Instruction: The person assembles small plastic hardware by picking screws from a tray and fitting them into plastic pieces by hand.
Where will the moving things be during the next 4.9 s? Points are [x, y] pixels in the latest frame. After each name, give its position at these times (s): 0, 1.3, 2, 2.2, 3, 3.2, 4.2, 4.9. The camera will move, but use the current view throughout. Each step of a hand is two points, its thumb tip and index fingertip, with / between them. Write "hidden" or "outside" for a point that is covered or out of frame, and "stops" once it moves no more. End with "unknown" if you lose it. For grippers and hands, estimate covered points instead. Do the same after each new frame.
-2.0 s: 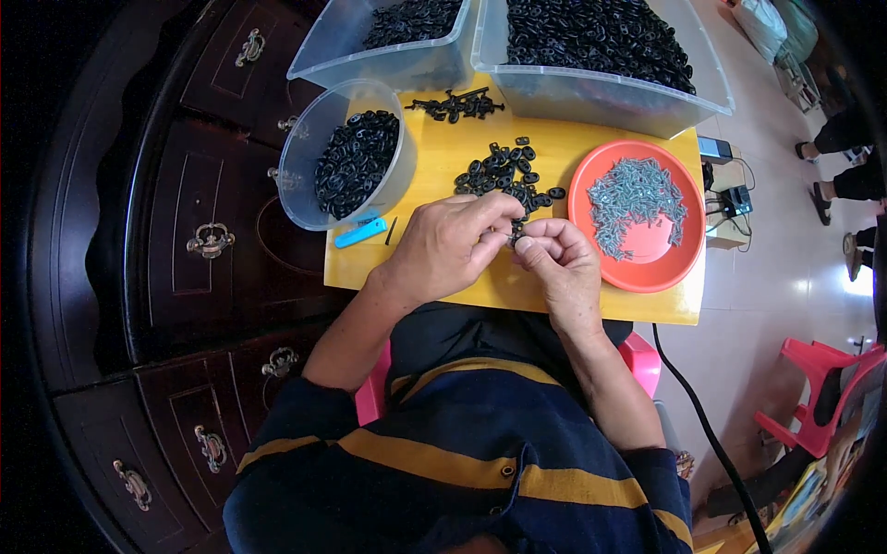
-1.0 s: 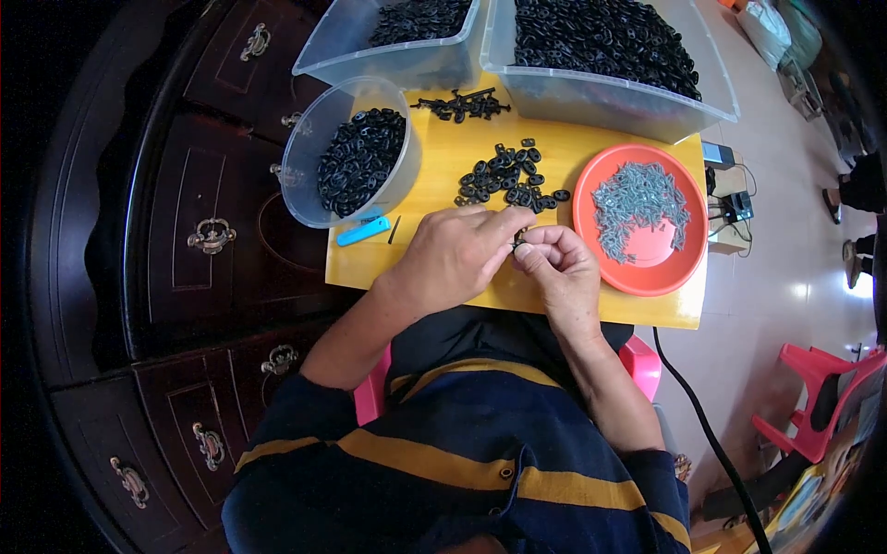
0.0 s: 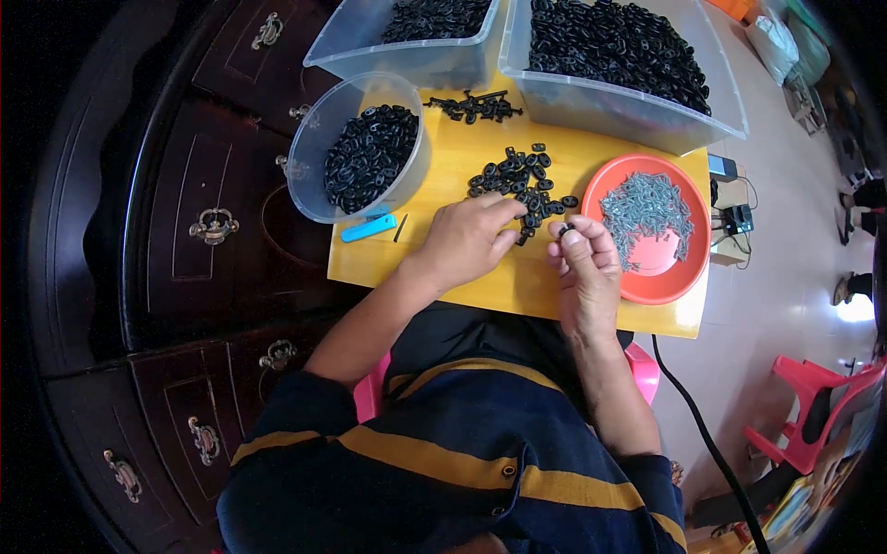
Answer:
small black plastic insert: [567, 230] [566, 232] [553, 236] [555, 235] [541, 242] [539, 242] [532, 241] [541, 242]
black oval plastic shell: hidden [516, 209] [528, 227] [530, 230] [527, 230] [526, 232] [526, 239] [538, 241]
left hand: [512, 234]/[519, 212] [509, 213]/[511, 212] [526, 238]/[535, 216] [527, 243]/[537, 217] [521, 244]/[536, 219] [519, 246]/[536, 221] [520, 248]/[545, 230] [535, 261]/[557, 223]
right hand: [569, 234]/[569, 221] [573, 234]/[574, 223] [562, 237]/[558, 227] [565, 236]/[560, 228] [549, 241]/[547, 233] [547, 244]/[545, 234] [541, 243]/[538, 235] [550, 239]/[551, 232]

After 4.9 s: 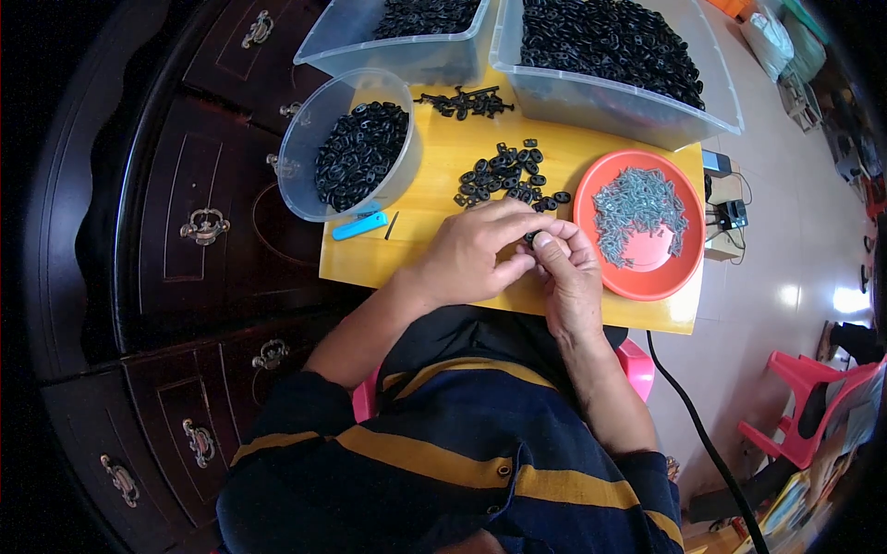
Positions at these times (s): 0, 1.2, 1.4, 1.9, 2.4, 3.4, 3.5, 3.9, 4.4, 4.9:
small black plastic insert: [534, 238] [522, 240] [521, 240] [531, 236] [531, 239] [532, 237] [533, 237] [537, 236] [511, 229] hidden
black oval plastic shell: [531, 237] [519, 237] [518, 237] [528, 234] [526, 239] [528, 237] [528, 237] [533, 236] [506, 230] hidden
left hand: [528, 257]/[549, 219] [508, 246]/[527, 230] [508, 246]/[527, 232] [528, 253]/[533, 214] [526, 246]/[528, 227] [530, 246]/[533, 228] [530, 245]/[533, 229] [535, 247]/[540, 225] [491, 235]/[496, 228] [472, 152]/[476, 137]
right hand: [542, 236]/[544, 228] [533, 238]/[524, 239] [532, 239]/[523, 240] [540, 234]/[530, 236] [546, 233]/[531, 237] [549, 234]/[536, 240] [549, 235]/[536, 240] [554, 232]/[537, 238] [526, 248]/[521, 241] [499, 264]/[495, 257]

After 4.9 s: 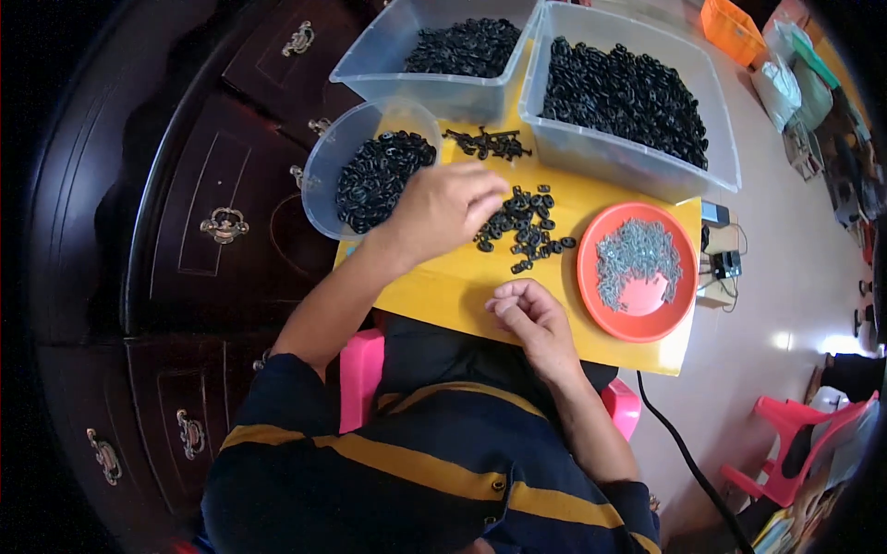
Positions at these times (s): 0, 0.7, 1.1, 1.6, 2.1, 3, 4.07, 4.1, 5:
small black plastic insert: hidden hidden [531, 273] [520, 290] hidden hidden hidden hidden [522, 289]
left hand: [494, 195]/[500, 182] [517, 255]/[512, 249] [520, 270]/[516, 266] [529, 275]/[533, 266] [626, 286]/[626, 277] [641, 273]/[642, 267] [646, 312]/[644, 307] [646, 311]/[644, 308] [528, 251]/[530, 247]
right hand: [507, 301]/[503, 294] [492, 313]/[490, 306] [538, 280]/[521, 280] [534, 279]/[526, 278] [473, 327]/[472, 319] [476, 322]/[474, 311] [477, 323]/[482, 314] [478, 323]/[483, 313] [524, 293]/[522, 280]

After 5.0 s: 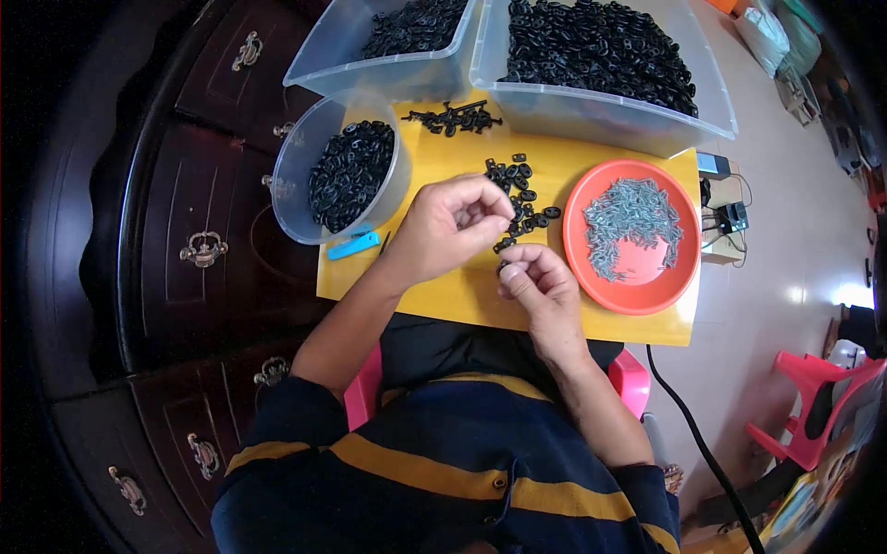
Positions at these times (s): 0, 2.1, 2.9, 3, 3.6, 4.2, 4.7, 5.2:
small black plastic insert: [503, 267] [505, 266] [513, 261] [513, 260] [516, 260] [530, 252] stops
black oval plastic shell: hidden hidden [465, 230] [463, 231] [482, 251] [495, 259] [505, 261] [519, 265]
small silver metal spring: hidden [497, 267] [506, 257] [506, 257] [511, 255] [526, 247] hidden hidden
left hand: [502, 227]/[503, 222] [484, 262]/[497, 243] [464, 237]/[464, 227] [465, 238]/[463, 228] [484, 258]/[491, 241] [497, 272]/[508, 253] [502, 271]/[512, 251] [511, 270]/[513, 262]
right hand: [505, 271]/[502, 258] [505, 272]/[516, 261] [517, 264]/[525, 250] [516, 264]/[524, 251] [521, 262]/[526, 249] [537, 254]/[542, 244] unknown

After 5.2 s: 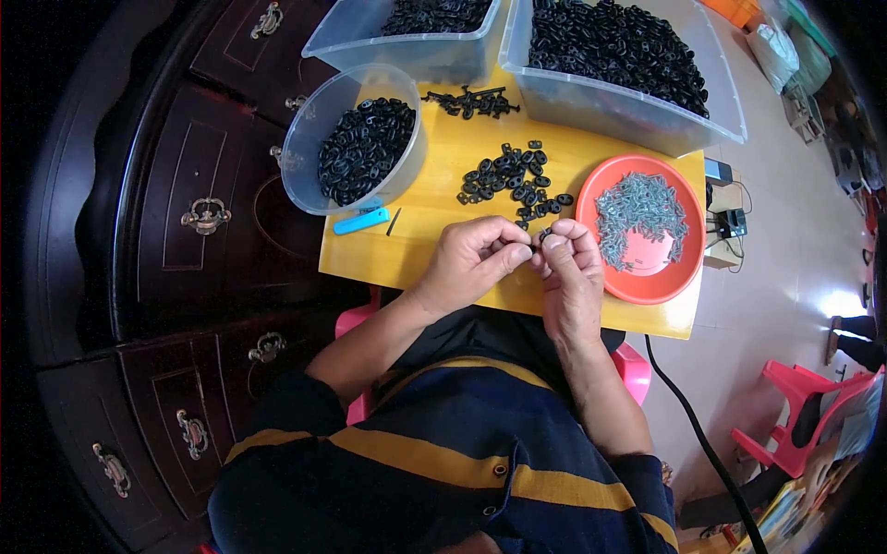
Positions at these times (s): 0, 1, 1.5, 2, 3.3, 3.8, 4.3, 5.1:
small black plastic insert: [546, 237] [531, 242] [527, 245] [536, 241] [529, 241] [526, 241] [531, 238] [533, 239]
black oval plastic shell: [532, 248] [501, 225] [506, 238] [503, 234] [520, 237] [521, 238] stops
left hand: [525, 252]/[527, 244] [500, 228]/[511, 214] [502, 241]/[513, 222] [499, 239]/[508, 224] [513, 237]/[526, 221] [517, 237]/[534, 223] [530, 254]/[541, 213] [526, 251]/[534, 223]
right hand: [553, 240]/[558, 228] [539, 242]/[542, 232] [532, 247]/[537, 234] [539, 243]/[544, 232] [536, 245]/[540, 234] [529, 248]/[529, 232] [540, 239]/[530, 236] [548, 238]/[534, 241]

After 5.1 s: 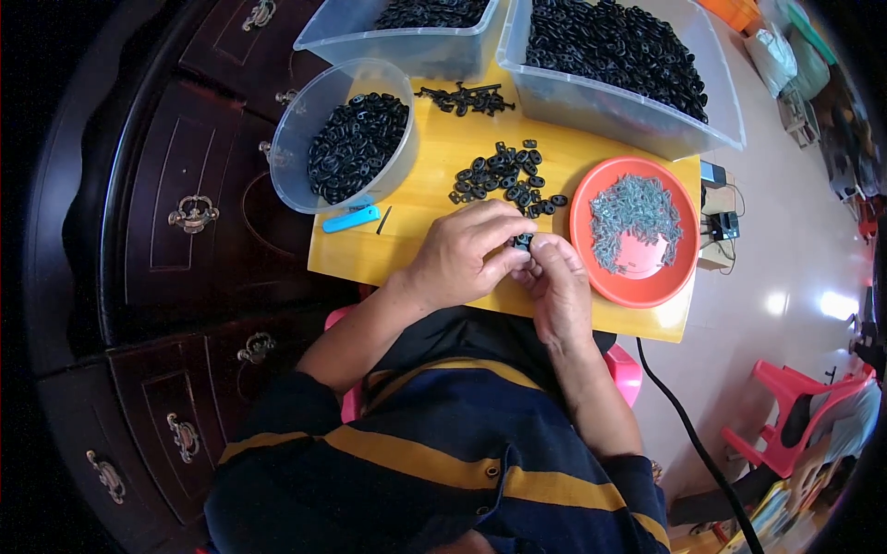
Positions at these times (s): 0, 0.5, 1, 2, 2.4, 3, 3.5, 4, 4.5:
left hand: [520, 253]/[528, 225] [527, 255]/[536, 225] [524, 251]/[535, 224] [531, 248]/[542, 222] [529, 248]/[538, 224] [532, 252]/[543, 225] [528, 251]/[538, 230] [532, 250]/[536, 232] [478, 177]/[484, 169]
right hand: [542, 240]/[527, 242] [548, 240]/[535, 244] [546, 239]/[535, 247] [556, 237]/[544, 242] [553, 239]/[541, 244] [553, 239]/[541, 244] [547, 241]/[535, 246] [549, 239]/[538, 245] [512, 255]/[503, 256]

